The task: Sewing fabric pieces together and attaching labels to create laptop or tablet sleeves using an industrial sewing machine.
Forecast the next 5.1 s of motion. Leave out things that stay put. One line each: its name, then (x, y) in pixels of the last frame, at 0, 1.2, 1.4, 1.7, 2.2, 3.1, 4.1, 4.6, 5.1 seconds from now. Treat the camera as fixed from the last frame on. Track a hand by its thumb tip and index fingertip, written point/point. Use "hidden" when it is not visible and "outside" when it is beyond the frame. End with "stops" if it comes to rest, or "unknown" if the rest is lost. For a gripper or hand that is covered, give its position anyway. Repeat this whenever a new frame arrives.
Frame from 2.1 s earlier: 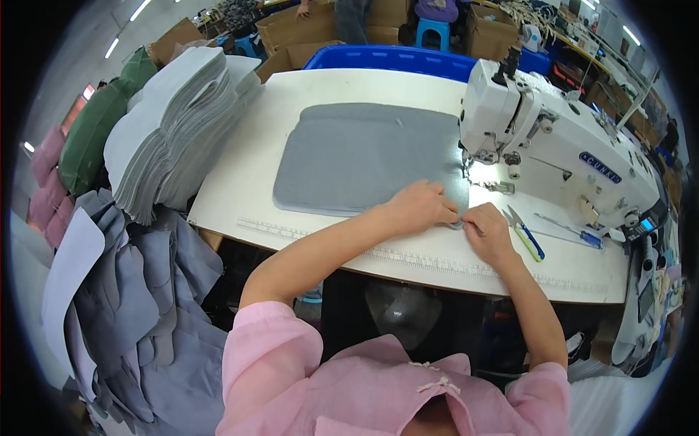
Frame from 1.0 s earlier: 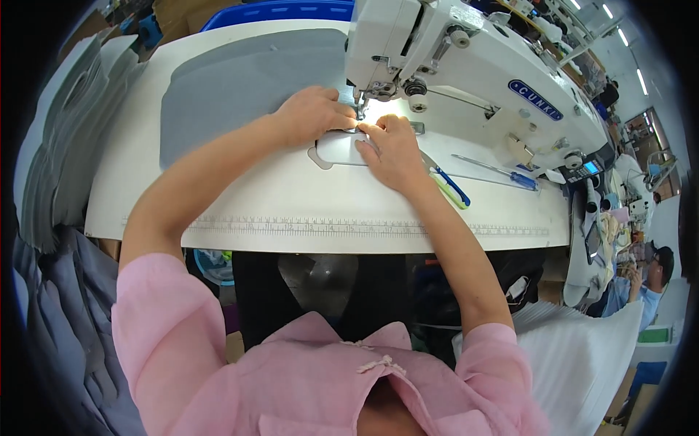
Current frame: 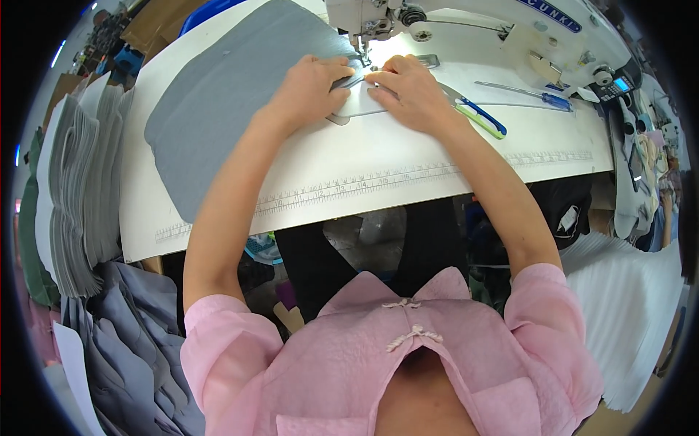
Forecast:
gray fabric laptop sleeve: (242, 96) (242, 97) (244, 96) (244, 96) (249, 132) (302, 191) (318, 197) (328, 202) (320, 199)
left hand: (335, 86)/(347, 68) (346, 84)/(349, 82) (350, 91)/(349, 90) (347, 84)/(345, 77) (354, 84)/(352, 81) (370, 90)/(363, 74) (371, 296)/(385, 258) (345, 274)/(360, 254) (354, 280)/(378, 259)
right hand: (373, 91)/(369, 79) (357, 120)/(361, 89) (360, 112)/(363, 86) (367, 100)/(370, 80) (368, 95)/(373, 77) (398, 121)/(397, 106) (400, 262)/(405, 239) (406, 254)/(411, 233) (387, 253)/(390, 246)

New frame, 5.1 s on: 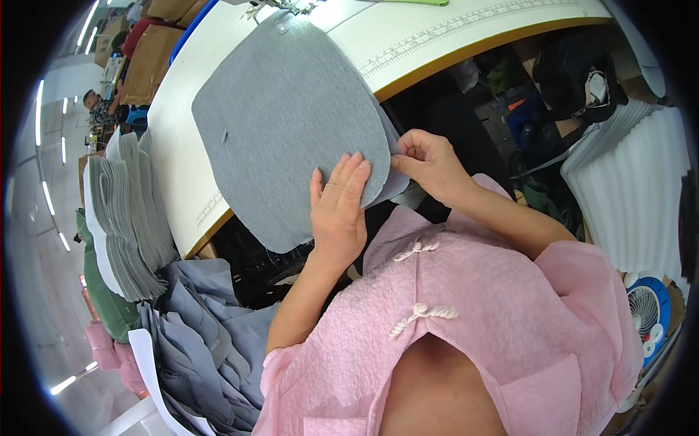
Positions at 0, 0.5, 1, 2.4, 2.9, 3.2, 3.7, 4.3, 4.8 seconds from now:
gray fabric laptop sleeve: (295, 129) (292, 126) (289, 128) (292, 129) (295, 132) (298, 134) (298, 135) (290, 139) (276, 121)
left hand: (357, 195)/(366, 162) (358, 192)/(367, 160) (356, 191)/(361, 158) (371, 196)/(391, 172) (372, 191)/(388, 168) (378, 195)/(388, 170) (385, 192)/(390, 172) (392, 196)/(394, 173) (355, 75)/(310, 40)
right hand: (388, 160)/(391, 154) (397, 153)/(392, 151) (387, 153)/(384, 138) (403, 139)/(390, 136) (394, 157)/(390, 153) (402, 160)/(396, 164) (408, 163)/(397, 168) (414, 165)/(401, 154) (395, 143)/(380, 135)

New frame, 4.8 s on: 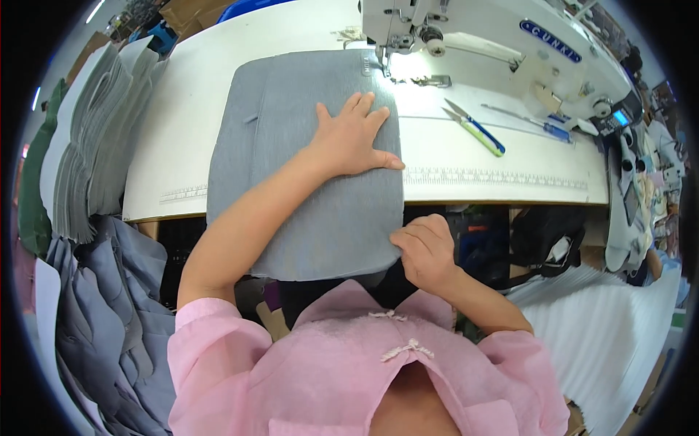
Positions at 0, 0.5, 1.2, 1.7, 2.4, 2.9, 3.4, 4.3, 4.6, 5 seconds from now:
gray fabric laptop sleeve: (308, 161) (311, 128) (308, 103) (307, 53) (294, 46) (305, 50) (310, 51) (302, 42) (289, 51) (278, 45)
white foam padding sheet: hidden hidden hidden hidden (629, 367) (602, 328) (610, 102) (363, 182) (347, 189) (351, 185)
left hand: (394, 164)/(378, 106) (367, 209)/(379, 162) (359, 174)/(372, 169) (352, 97)/(367, 93) (284, 100)/(285, 66) (289, 101)/(292, 69) (280, 75)/(286, 54) (254, 75)/(254, 68) (255, 99)/(253, 82) (251, 95)/(249, 79)
right hand: (401, 245)/(397, 236) (405, 189)/(402, 183) (403, 174)/(398, 165) (391, 97)/(389, 95) unknown

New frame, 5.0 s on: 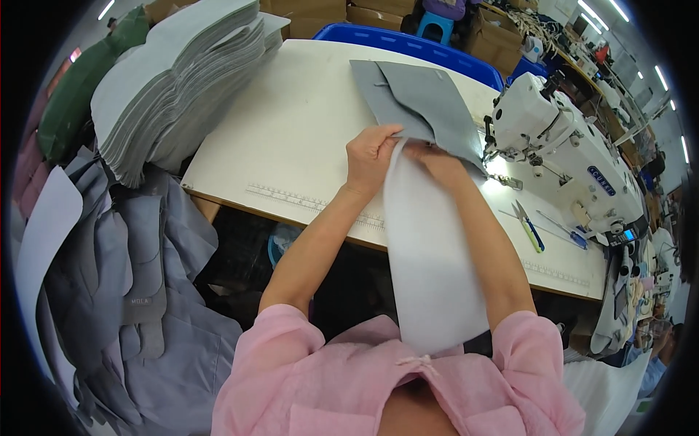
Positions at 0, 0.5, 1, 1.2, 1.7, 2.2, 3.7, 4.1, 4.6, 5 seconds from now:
gray fabric laptop sleeve: (421, 107) (424, 103) (417, 110) (413, 106) (408, 108) (411, 110) (424, 117) (419, 119) (421, 114) (422, 123)
white foam padding sheet: (435, 245) hidden hidden hidden hidden hidden (383, 152) (389, 157) hidden hidden
left hand: (389, 140)/(396, 126) (400, 160)/(415, 146) (385, 169)/(400, 153) (395, 171)/(408, 154) (398, 181)/(412, 160) (398, 179)/(408, 165) (367, 138)/(376, 130) (374, 141)/(382, 133) (369, 145)/(380, 139) (377, 156)/(374, 144)

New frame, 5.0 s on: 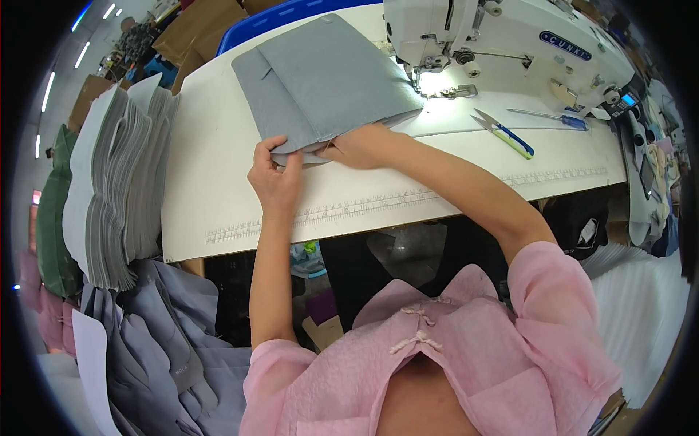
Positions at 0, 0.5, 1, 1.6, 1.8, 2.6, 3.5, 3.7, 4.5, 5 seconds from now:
left hand: (293, 146)/(284, 137) (366, 120)/(373, 96) (400, 110)/(406, 98) (401, 102)/(401, 96) (402, 111)/(407, 100) (404, 114)/(413, 107) (407, 117)/(413, 106) (405, 114)/(411, 104) (396, 107)/(401, 103) (392, 106)/(404, 93)
right hand: (326, 152)/(325, 142) (417, 133)/(424, 121) (416, 134)/(416, 114) (416, 133)/(421, 121) (415, 133)/(422, 122) (420, 124)/(423, 115) (422, 125)/(424, 114) (421, 122)/(426, 113) (423, 122)/(423, 113) (406, 137)/(414, 120)

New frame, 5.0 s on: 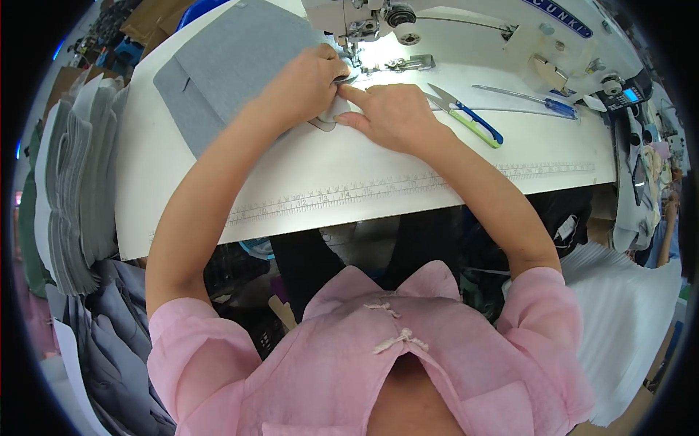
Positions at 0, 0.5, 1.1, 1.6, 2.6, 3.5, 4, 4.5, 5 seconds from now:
gray fabric laptop sleeve: (242, 82) (242, 85) (239, 89) (238, 123) (299, 145) (285, 138) (277, 142) (283, 142) (272, 152)
left hand: (328, 83)/(344, 66) (336, 90)/(336, 81) (332, 92)/(337, 82) (349, 93)/(347, 81) (329, 175)/(346, 118) (299, 146)/(325, 114) (302, 146)/(327, 115) (313, 148)/(336, 120) (327, 154)/(346, 126)
right hand: (342, 118)/(355, 98) (342, 122)/(357, 102) (365, 109)/(356, 96) (373, 101)/(366, 93) (364, 151)/(373, 134) (360, 158)/(359, 118) (363, 162)/(362, 124) (360, 161)/(362, 131) (358, 150)/(359, 133)

